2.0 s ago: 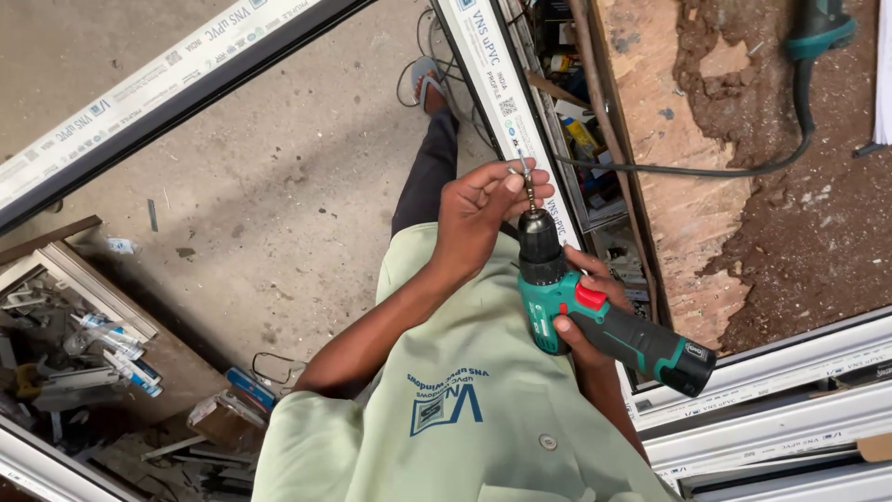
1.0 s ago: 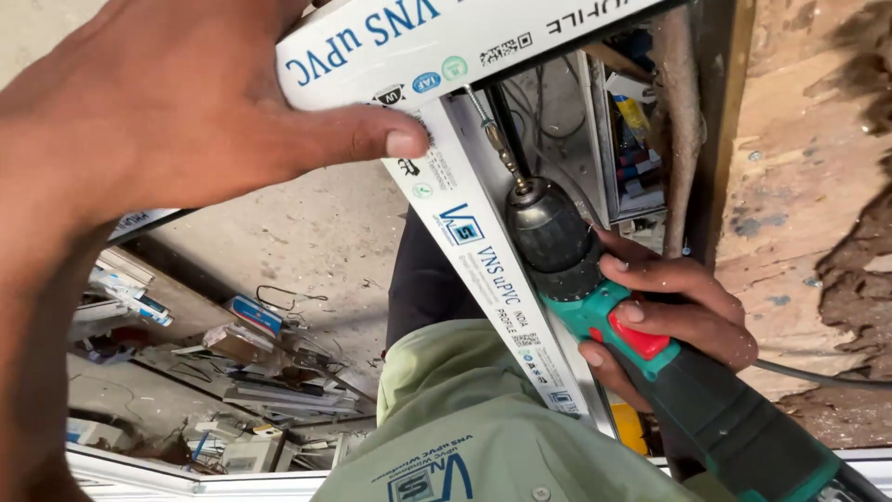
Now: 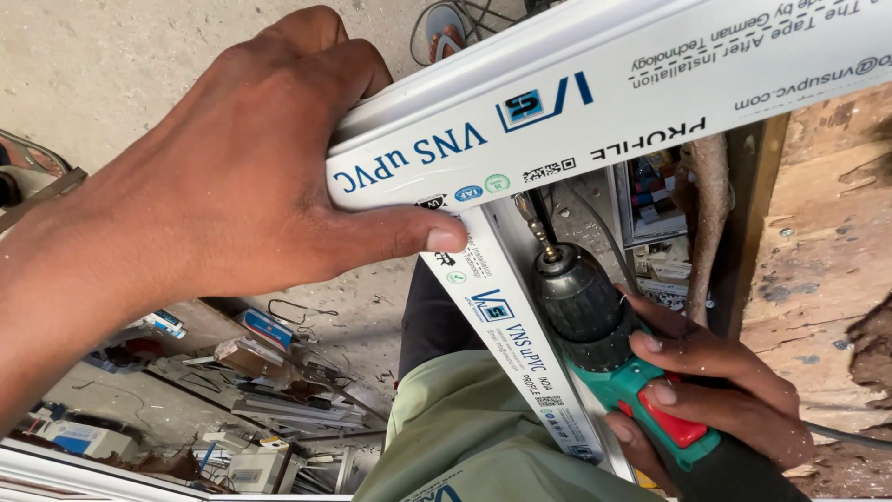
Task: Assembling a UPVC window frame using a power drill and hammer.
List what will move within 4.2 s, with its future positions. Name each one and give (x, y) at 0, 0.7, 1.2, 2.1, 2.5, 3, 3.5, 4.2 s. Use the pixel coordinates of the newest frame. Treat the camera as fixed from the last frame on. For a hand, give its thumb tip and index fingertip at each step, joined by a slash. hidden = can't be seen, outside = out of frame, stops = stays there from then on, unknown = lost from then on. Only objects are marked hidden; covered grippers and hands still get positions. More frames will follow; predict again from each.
green and black cordless drill: (655, 418) (635, 409) (611, 387) (605, 371) (603, 372) (606, 381) (642, 429) outside
left hand: (427, 244)/(364, 126) (431, 253)/(366, 85) (434, 250)/(369, 118) (451, 255)/(380, 107) (455, 256)/(373, 111) (454, 254)/(373, 109) (200, 195)/(223, 183) (433, 428)/(488, 404)
right hand: (608, 410)/(651, 385) (595, 409)/(645, 386) (608, 414)/(626, 393) (612, 407)/(616, 390) (603, 389)/(613, 390) (601, 404)/(605, 385) (581, 385)/(618, 382) outside

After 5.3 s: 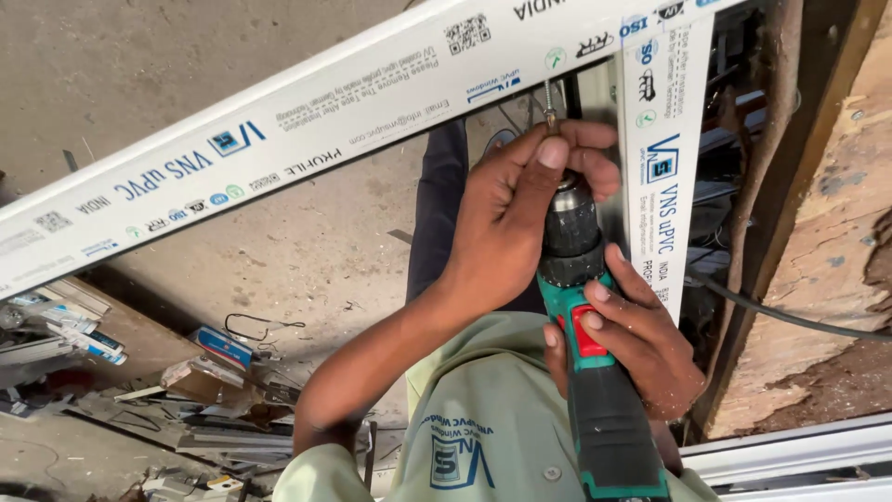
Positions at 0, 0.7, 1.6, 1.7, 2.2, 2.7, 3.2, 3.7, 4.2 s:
green and black cordless drill: (592, 351) (581, 329) (566, 314) (570, 315) (562, 311) (561, 308) (563, 308) (570, 309) (552, 306)
left hand: (563, 142)/(608, 153) (438, 215)/(363, 118) (460, 121)/(352, 110) (453, 115)/(351, 102) (432, 104)/(348, 101) (430, 90)/(356, 94) (429, 96)/(359, 88) (430, 99)/(366, 83) (436, 89)/(363, 73)
right hand: (551, 324)/(584, 318) (540, 327)/(585, 325) (525, 315)/(578, 321) (530, 312)/(583, 327) (534, 320)/(575, 327) (522, 309)/(569, 326) (522, 307)/(568, 323) (529, 302)/(578, 322) (529, 293)/(545, 301)

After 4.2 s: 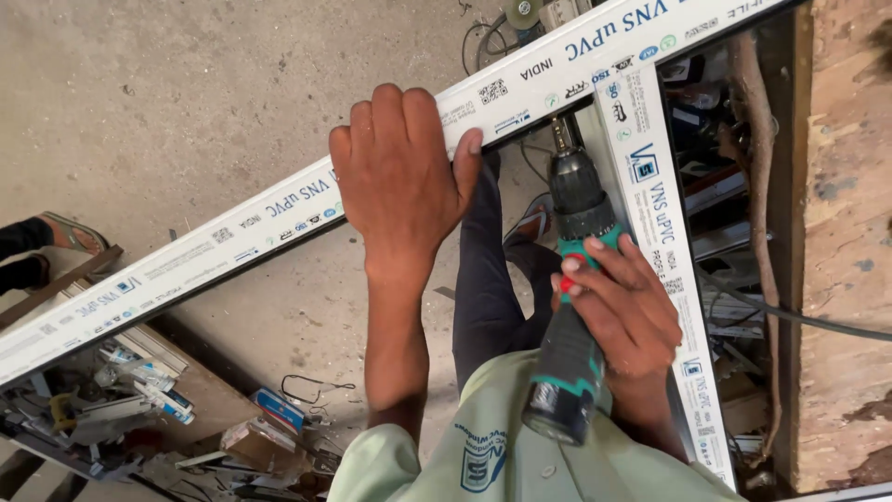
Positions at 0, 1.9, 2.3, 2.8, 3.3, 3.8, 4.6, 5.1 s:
green and black cordless drill: (578, 286) outside outside outside outside outside (631, 452) (586, 317)
small silver screw: hidden hidden hidden outside outside outside (572, 247) (559, 124)
right hand: (559, 280)/(570, 280) outside outside outside outside outside (588, 442)/(624, 432) (553, 301)/(578, 292)

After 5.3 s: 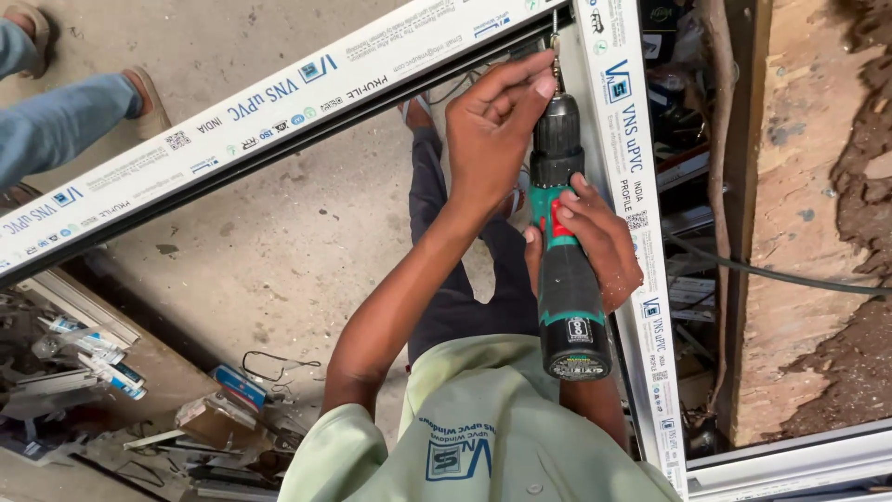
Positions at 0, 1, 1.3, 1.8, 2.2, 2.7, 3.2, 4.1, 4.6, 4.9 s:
green and black cordless drill: (563, 237) (565, 216) (567, 216) (563, 214) (565, 214) (564, 200) (551, 199) (854, 431) (889, 327) outside
left hand: (546, 88)/(546, 56) outside/(430, 6) outside/(434, 8) outside/(434, 4) outside/(436, 5) outside/(437, 3) outside (558, 13)/outside outside outside
right hand: (531, 222)/(559, 209) (532, 214)/(573, 222) (532, 217)/(576, 222) (526, 216)/(569, 223) (526, 213)/(568, 220) (532, 200)/(572, 212) (523, 192)/(540, 196) (798, 381)/(868, 413) outside outside

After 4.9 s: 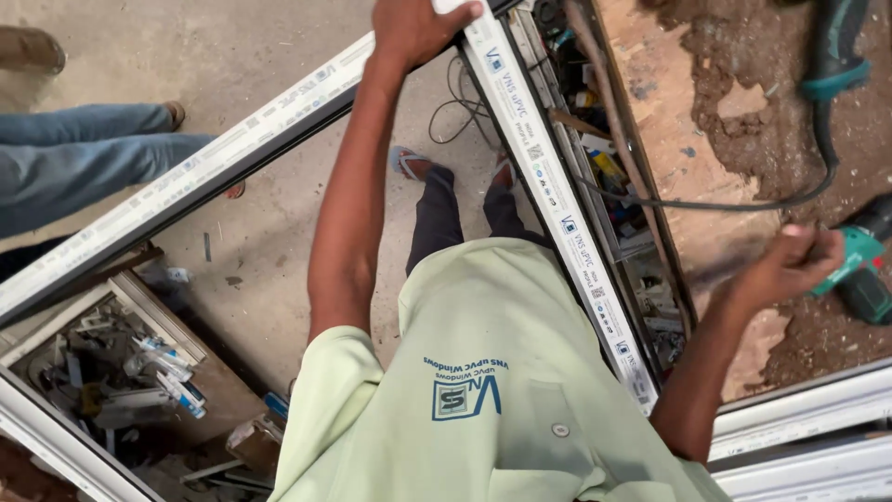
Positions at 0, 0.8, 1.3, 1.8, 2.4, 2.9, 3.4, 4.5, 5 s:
mallet with red faces and steel shaft: hidden hidden hidden hidden hidden outside outside (474, 328) (551, 118)
left hand: (475, 11)/outside outside (337, 133)/(275, 114) (266, 416)/(256, 443) outside outside outside (361, 263)/(347, 233) (532, 64)/(524, 44)
right hand: (790, 233)/(822, 236) (471, 67)/outside (492, 44)/outside (228, 221)/(188, 193) outside outside outside (441, 367)/(466, 355) (536, 201)/(549, 158)

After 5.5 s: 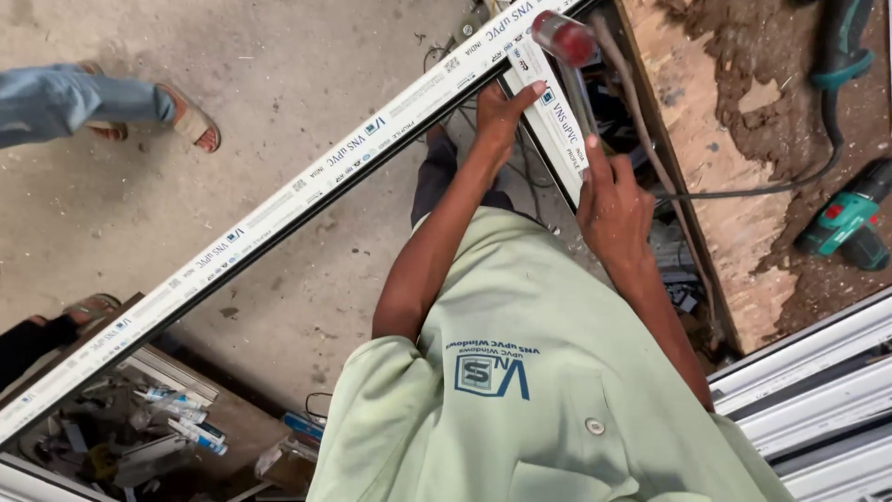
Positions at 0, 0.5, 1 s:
right hand: (588, 178)/(594, 141) (589, 171)/(583, 133) (598, 163)/(602, 122)

